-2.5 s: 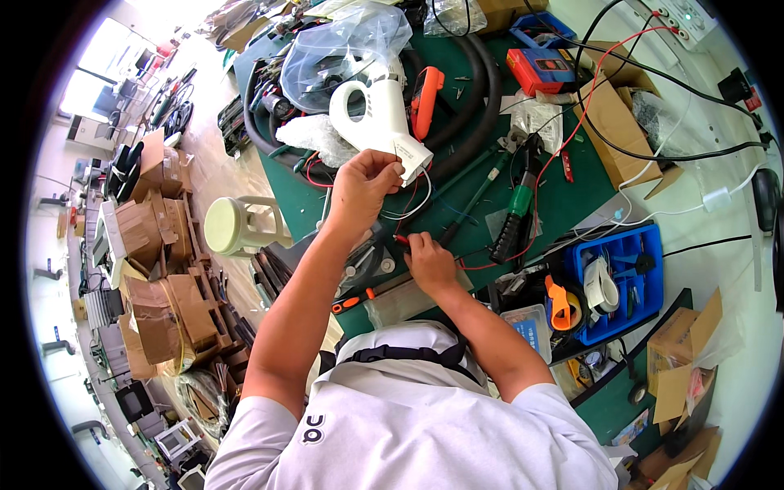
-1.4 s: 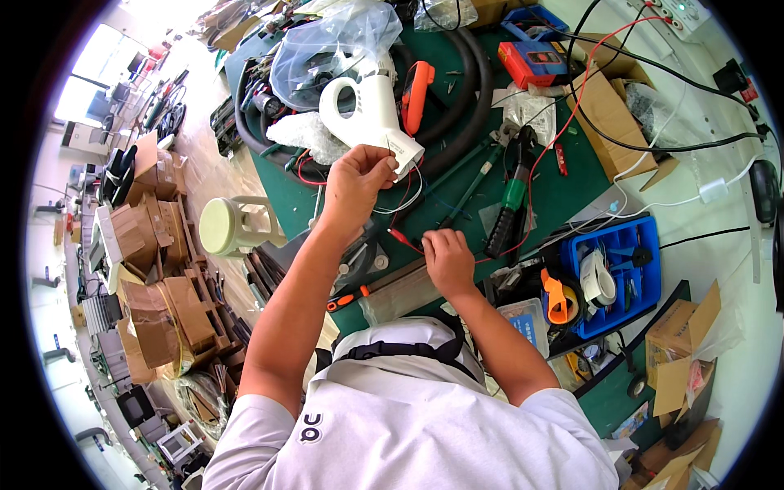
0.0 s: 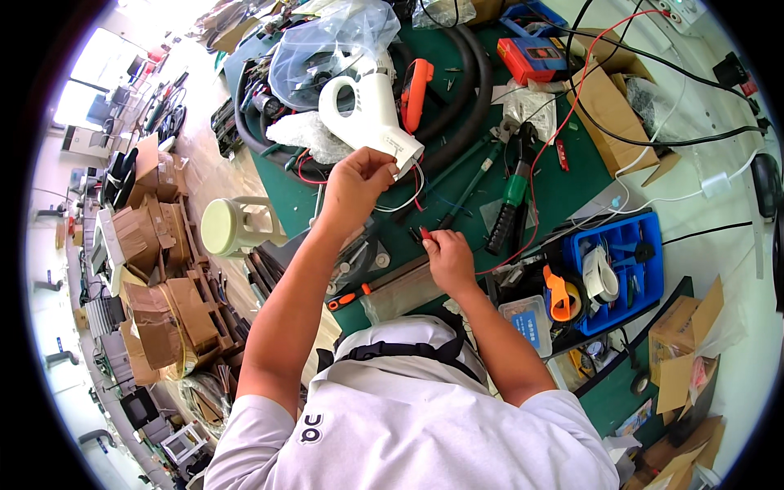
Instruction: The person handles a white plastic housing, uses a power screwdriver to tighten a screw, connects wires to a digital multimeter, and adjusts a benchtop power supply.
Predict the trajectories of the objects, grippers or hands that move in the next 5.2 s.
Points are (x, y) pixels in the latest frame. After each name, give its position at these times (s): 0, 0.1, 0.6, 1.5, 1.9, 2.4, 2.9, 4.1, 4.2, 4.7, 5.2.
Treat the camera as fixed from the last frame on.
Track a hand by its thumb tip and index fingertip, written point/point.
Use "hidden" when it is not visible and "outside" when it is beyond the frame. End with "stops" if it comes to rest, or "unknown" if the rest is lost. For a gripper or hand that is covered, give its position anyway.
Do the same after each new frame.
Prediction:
red alligator clip lead: (425, 233) (427, 228) (434, 218) (432, 216) (443, 196) (443, 196) (443, 196) (443, 196) (447, 199) stops
black alligator clip lead: (413, 235) (413, 235) (413, 235) (413, 235) (413, 235) (420, 246) (443, 266) (402, 253) stops
left hand: (393, 167)/(392, 164) (395, 185)/(395, 179) (401, 205)/(405, 199) (404, 206)/(405, 197) (408, 189)/(406, 180) (417, 183)/(416, 176) (417, 183)/(415, 176) (419, 189)/(416, 182) (420, 191)/(418, 183) (420, 198)/(417, 190) (418, 200)/(416, 194)
right hand: (423, 242)/(429, 241) (425, 236)/(430, 235) (430, 225)/(435, 224) (433, 234)/(440, 226) (427, 249)/(428, 249) (432, 262)/(440, 262) (435, 255)/(445, 256) (449, 215)/(464, 201) (442, 214)/(454, 200) (438, 212)/(445, 201) (440, 213)/(444, 206)

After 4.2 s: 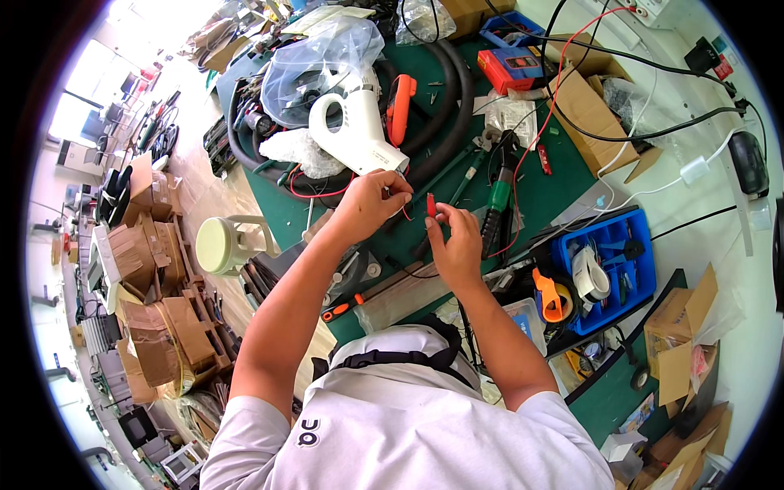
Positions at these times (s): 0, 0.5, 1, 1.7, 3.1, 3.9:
white plastic housing with wires: (356, 132) (356, 132) (356, 132) (356, 132) (364, 62) (356, 105)
red alligator clip lead: (431, 205) (430, 208) (428, 210) (411, 268) (401, 271) hidden
left hand: (407, 200)/(405, 193) (407, 207)/(405, 200) (406, 208)/(404, 203) (400, 199)/(400, 193) (315, 178)/(314, 153) (361, 254)/(330, 205)
right hand: (429, 221)/(440, 207) (425, 219)/(432, 210) (427, 220)/(431, 214) (417, 278)/(422, 267) (431, 266)/(430, 255) (401, 230)/(425, 163)

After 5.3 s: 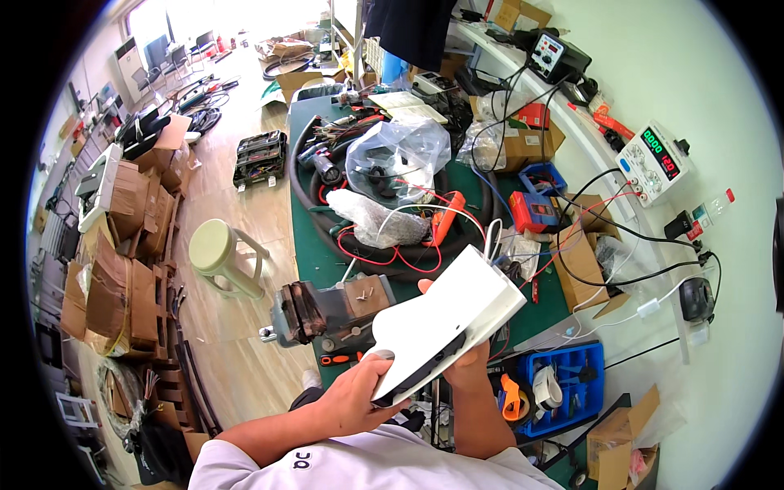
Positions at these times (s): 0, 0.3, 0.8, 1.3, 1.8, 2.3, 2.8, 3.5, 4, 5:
white plastic housing with wires: (446, 321) (368, 335) (207, 346) (179, 312) (177, 318) (194, 278) (215, 227) (191, 197) (185, 186) (211, 202)
left hand: (406, 405)/(395, 371) (327, 430)/(313, 385) (139, 353)/(159, 338) (156, 374)/(160, 344) (133, 348)/(144, 330) (143, 217)/(157, 211) (162, 174)/(167, 177) (193, 144)/(202, 154) (194, 129)/(199, 133) (211, 137)/(216, 147)
right hand: (465, 360)/(453, 282) (351, 396)/(377, 292) (165, 381)/(213, 321) (138, 339)/(179, 299) (138, 343)/(180, 303) (156, 307)/(197, 266) (179, 249)/(219, 213) (160, 198)/(200, 185) (164, 197)/(201, 184) (192, 208)/(222, 210)

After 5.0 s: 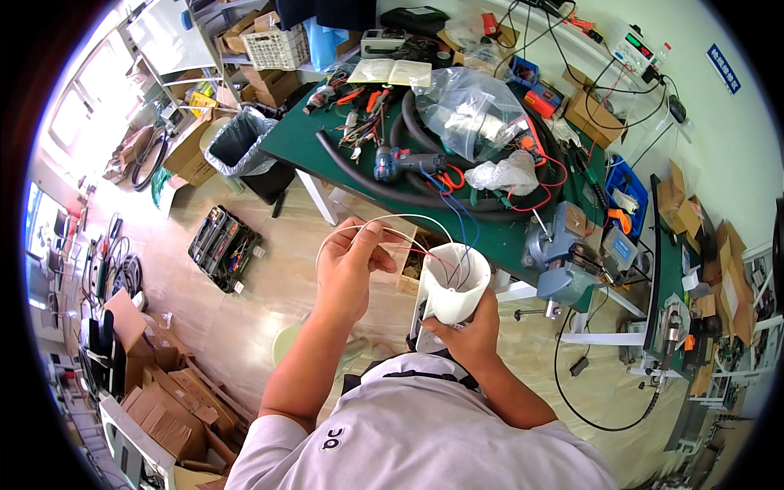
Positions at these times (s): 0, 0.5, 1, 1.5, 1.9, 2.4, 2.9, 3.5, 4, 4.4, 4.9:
white plastic housing with wires: (452, 287) (497, 244) (511, 204) (486, 193) (467, 115) (471, 81) (461, 114) (457, 131) (464, 130) stops
left hand: (372, 222)/(385, 228) (449, 164)/(456, 164) (479, 104)/(485, 110) (487, 70)/(502, 74) (425, 6)/(438, 14) (374, 73)/(382, 72) (382, 108)/(392, 110) (376, 136)/(379, 132) (397, 132)/(400, 132) (409, 128)/(412, 130) (411, 126)/(415, 129)
right hand: (421, 325)/(464, 280) (469, 279)/(513, 237) (478, 226)/(522, 211) (452, 193)/(511, 203) (428, 153)/(477, 147) (456, 85)/(469, 64) (448, 124)/(456, 107) (440, 132)/(451, 111) (559, 188)/(565, 189) (546, 195)/(550, 200) (567, 142)/(561, 141)

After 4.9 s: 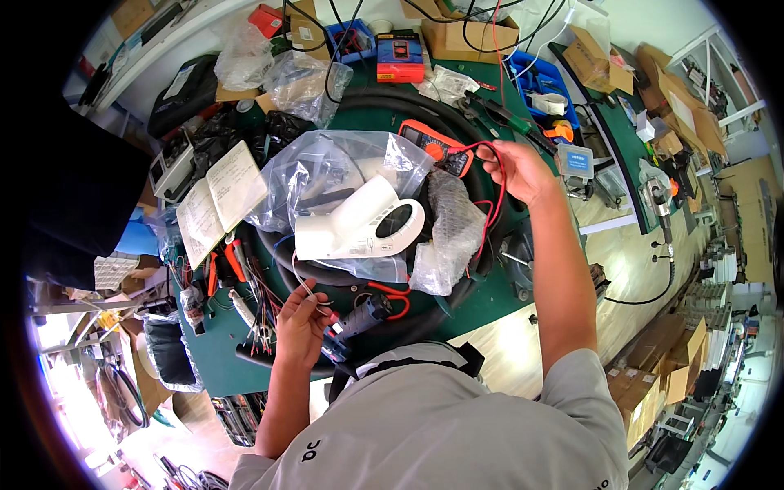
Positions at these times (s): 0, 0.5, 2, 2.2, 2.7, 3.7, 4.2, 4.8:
orange digital multimeter: (435, 148) (435, 148) (435, 148) (435, 148) (435, 148) (435, 148) (431, 155) (476, 114)
red multimeter probe: hidden hidden (469, 307) (416, 307) (422, 307) (409, 237) hidden hidden
black multimeter probe: hidden hidden (482, 278) (433, 306) (432, 294) (419, 228) hidden hidden
bubble-wrapped bundle: (448, 233) (448, 244) (428, 241) stops
left hand: (310, 295)/(313, 282) (476, 228)/(462, 205) (472, 148)/(489, 166) (334, 191)/(364, 200) (308, 302)/(314, 290) (286, 261)/(296, 260) (279, 272)/(289, 270) (278, 265)/(286, 265)
right hand: (496, 144)/(486, 147) (476, 139)/(462, 140) (449, 270)/(444, 275) (408, 305)/(415, 315) (443, 254)/(424, 285) (414, 214)/(404, 212) (446, 164)/(455, 152) (483, 122)/(482, 133)

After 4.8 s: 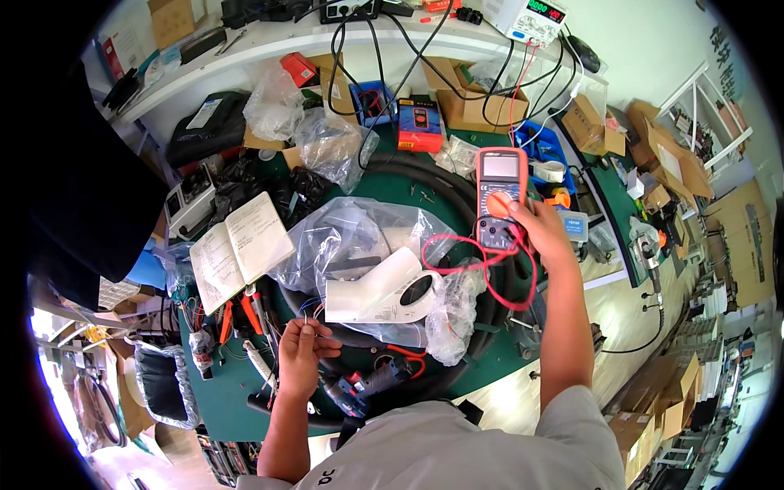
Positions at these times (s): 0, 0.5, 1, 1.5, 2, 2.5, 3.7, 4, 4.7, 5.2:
orange digital multimeter: (500, 198) (340, 305) (347, 311) (355, 309) (376, 266) (367, 247) (359, 255) stops
red multimeter probe: hidden hidden hidden hidden (468, 312) (473, 332) (361, 316) (348, 316) (386, 331) (386, 330)
black multimeter probe: hidden hidden hidden hidden (472, 317) (476, 335) (372, 333) (358, 330) (365, 348) (364, 352)
left hand: (307, 325)/(315, 325) (350, 326)/(346, 304) (362, 346)/(345, 320) (371, 340)/(355, 326) (386, 276)/(376, 274) (370, 259)/(352, 261) (355, 319)/(370, 323) (342, 314)/(355, 309) (364, 329)/(365, 321) (370, 337)/(366, 333)
right hand: (505, 205)/(501, 213) (361, 300)/(369, 304) (362, 330)/(373, 316) (380, 319)/(386, 313) (454, 316)/(451, 309) (459, 331)/(456, 334) (378, 329)/(374, 311) (385, 358)/(380, 349) (403, 341)/(394, 321) (403, 343)/(395, 326)

